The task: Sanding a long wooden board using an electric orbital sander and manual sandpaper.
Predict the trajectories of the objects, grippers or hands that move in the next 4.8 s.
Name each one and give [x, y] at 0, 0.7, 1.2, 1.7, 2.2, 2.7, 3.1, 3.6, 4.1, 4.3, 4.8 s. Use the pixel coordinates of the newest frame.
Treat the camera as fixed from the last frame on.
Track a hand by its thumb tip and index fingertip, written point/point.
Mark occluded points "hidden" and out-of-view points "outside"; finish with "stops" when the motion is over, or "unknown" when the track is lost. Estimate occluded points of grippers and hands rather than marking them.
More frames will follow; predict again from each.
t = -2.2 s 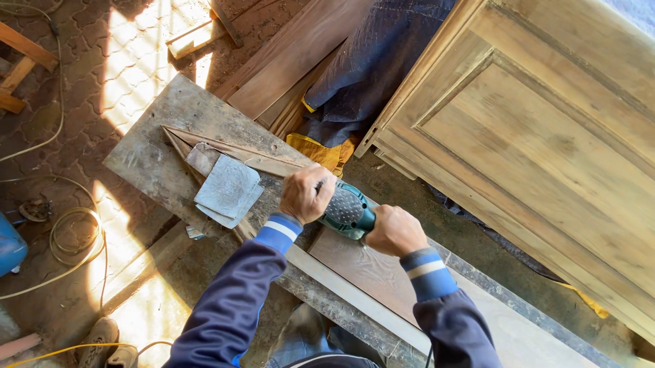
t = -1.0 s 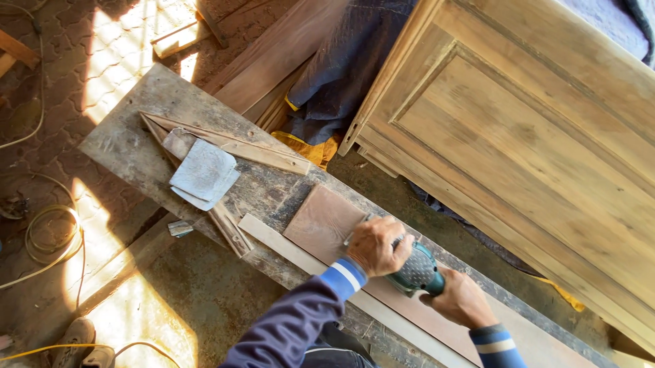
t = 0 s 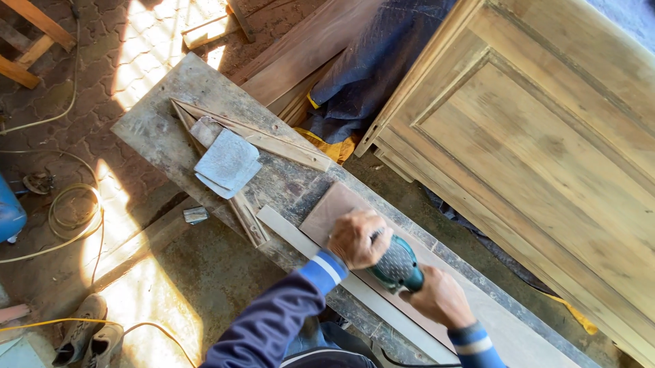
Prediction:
teal electric orbital sander: [393, 263] [392, 274] [312, 218] [387, 281] [464, 337] [411, 299] [340, 236] [362, 253] [469, 315] [464, 295] [384, 210]
left hand: [385, 228]/[377, 233] [385, 241]/[378, 245] [302, 186]/[301, 193] [379, 250]/[371, 254] [464, 309]/[451, 312] [415, 266]/[398, 275] [339, 201]/[326, 214] [360, 217]/[348, 231] [480, 281]/[462, 287] [474, 261]/[455, 268] [386, 170]/[374, 182]
right hand: [404, 293]/[406, 281] [408, 307]/[408, 292] [335, 248]/[338, 239] [403, 311]/[406, 297] outside/[466, 341] [423, 329]/[425, 316] [360, 265]/[363, 254] [381, 279]/[381, 270] [469, 344]/[477, 332] [467, 326]/[477, 320] [397, 241]/[402, 231]

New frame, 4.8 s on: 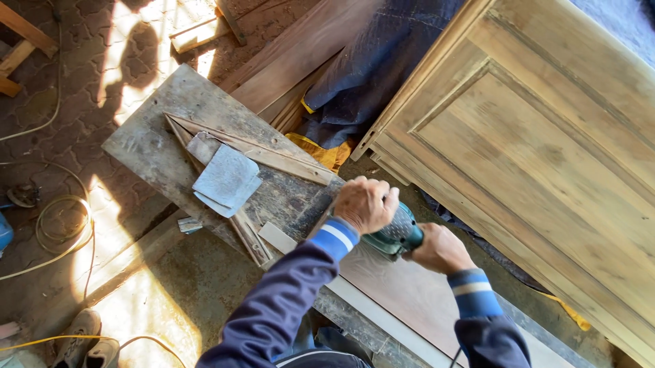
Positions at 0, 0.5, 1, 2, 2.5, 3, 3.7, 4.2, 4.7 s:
teal electric orbital sander: [392, 227] [350, 195] [388, 226] [459, 294] [369, 216] [390, 232] [372, 224] [468, 297] [515, 349]
left hand: [395, 189]/[383, 199] [349, 156]/[339, 166] [394, 185]/[382, 193] [471, 260]/[452, 269] [371, 178]/[360, 187] [394, 190]/[382, 198] [379, 185]/[367, 193] [481, 260]/[462, 266] [533, 320]/[512, 319]
right hand: [406, 258]/[410, 248] [366, 224]/[370, 212] [401, 257]/[404, 246] [465, 326]/[473, 319] [385, 247]/[386, 235] [398, 261]/[402, 250] [389, 254]/[390, 242] [473, 328]/[478, 318] outside

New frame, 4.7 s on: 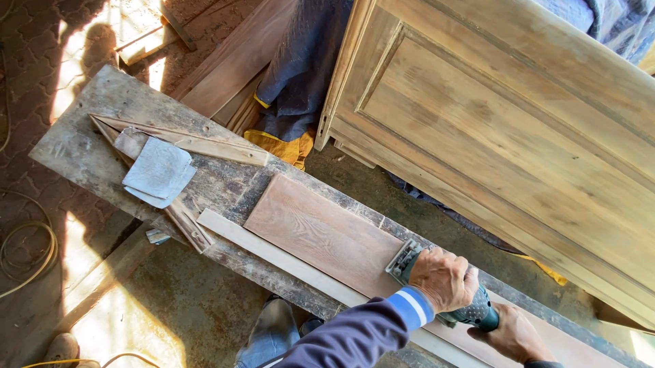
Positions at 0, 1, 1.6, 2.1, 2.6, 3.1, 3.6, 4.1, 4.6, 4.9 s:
teal electric orbital sander: [466, 303] [283, 197] [376, 256] [447, 319] [388, 278] [284, 213] [275, 223] [368, 283] [441, 329] [402, 299]
left hand: [471, 268]/[455, 272] [276, 159]/[270, 174] [369, 217]/[360, 230] [455, 298]/[435, 292] [388, 250]/[375, 254] [275, 181]/[270, 190] [261, 190]/[254, 200] [358, 253]/[346, 265] [439, 307]/[422, 302] [398, 272]/[384, 276]
right hand: [470, 332]/[480, 324] [303, 226]/[310, 215] [390, 287]/[396, 276] [455, 348]/[458, 333] [402, 308]/[407, 297] [308, 243]/[311, 233] [298, 252]/[302, 239] [388, 312]/[394, 300] [446, 353]/[451, 332] [415, 332]/[418, 312]

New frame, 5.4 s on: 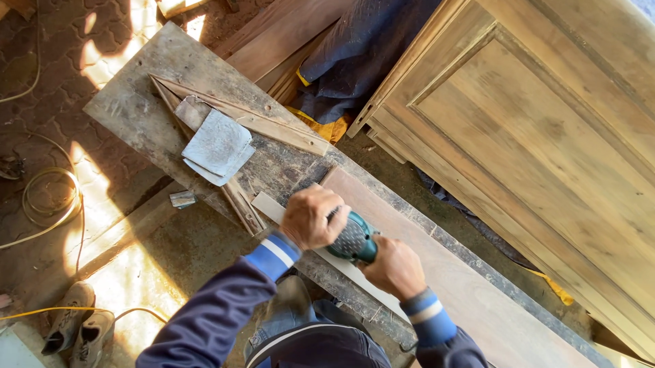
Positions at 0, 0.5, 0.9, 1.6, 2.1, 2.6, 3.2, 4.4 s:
teal electric orbital sander: [349, 237] [365, 248] [450, 316] [464, 309] [361, 232] [370, 189] [347, 192] [523, 323]
left hand: [346, 208]/[336, 215] [359, 218]/[350, 226] [458, 290]/[440, 293] [474, 286]/[455, 286] [360, 201]/[350, 207] [373, 153]/[364, 158] [348, 161]/[340, 165] [546, 304]/[524, 300]
right hand: [368, 265]/[372, 256] [378, 276]/[384, 265] [457, 344]/[459, 332] [468, 335]/[472, 323] [377, 260]/[381, 247] [379, 218]/[383, 205] [368, 219]/[370, 210] [516, 351]/[522, 338]

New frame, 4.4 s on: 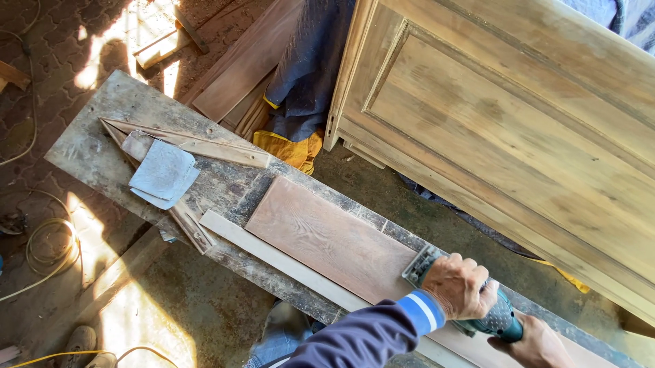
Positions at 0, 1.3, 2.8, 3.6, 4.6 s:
teal electric orbital sander: [487, 311] [259, 186] outside [372, 254] [413, 308]
left hand: [494, 285]/[475, 285] [252, 159]/[255, 161] [592, 362]/[569, 352] [365, 218]/[356, 230] [411, 280]/[406, 285]
right hand: [491, 342]/[499, 328] [294, 215]/[301, 210] outside [388, 281]/[392, 267] [437, 338]/[434, 326]

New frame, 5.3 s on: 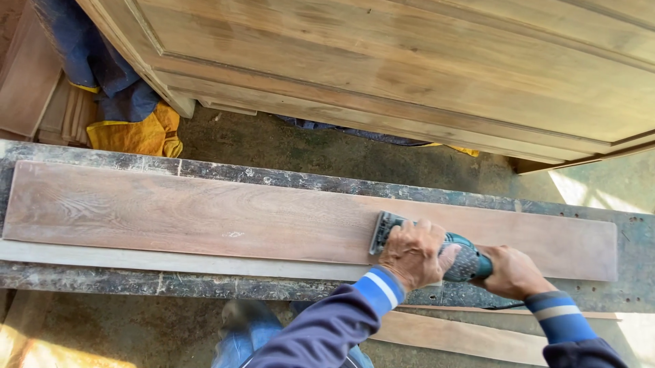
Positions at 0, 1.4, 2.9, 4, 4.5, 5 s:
teal electric orbital sander: [453, 258] [354, 268] [76, 226] [107, 241] [177, 264] [98, 240]
left hand: [454, 248]/[431, 240] [331, 258]/[319, 254] [11, 177]/[41, 208] [34, 204]/[54, 228] [105, 229]/[117, 249] [28, 205]/[44, 229]
right hand: [469, 281]/[468, 261] [382, 284]/[388, 267] [117, 247]/[128, 229] [156, 258]/[163, 241] [228, 286]/[232, 265] [150, 258]/[157, 242]

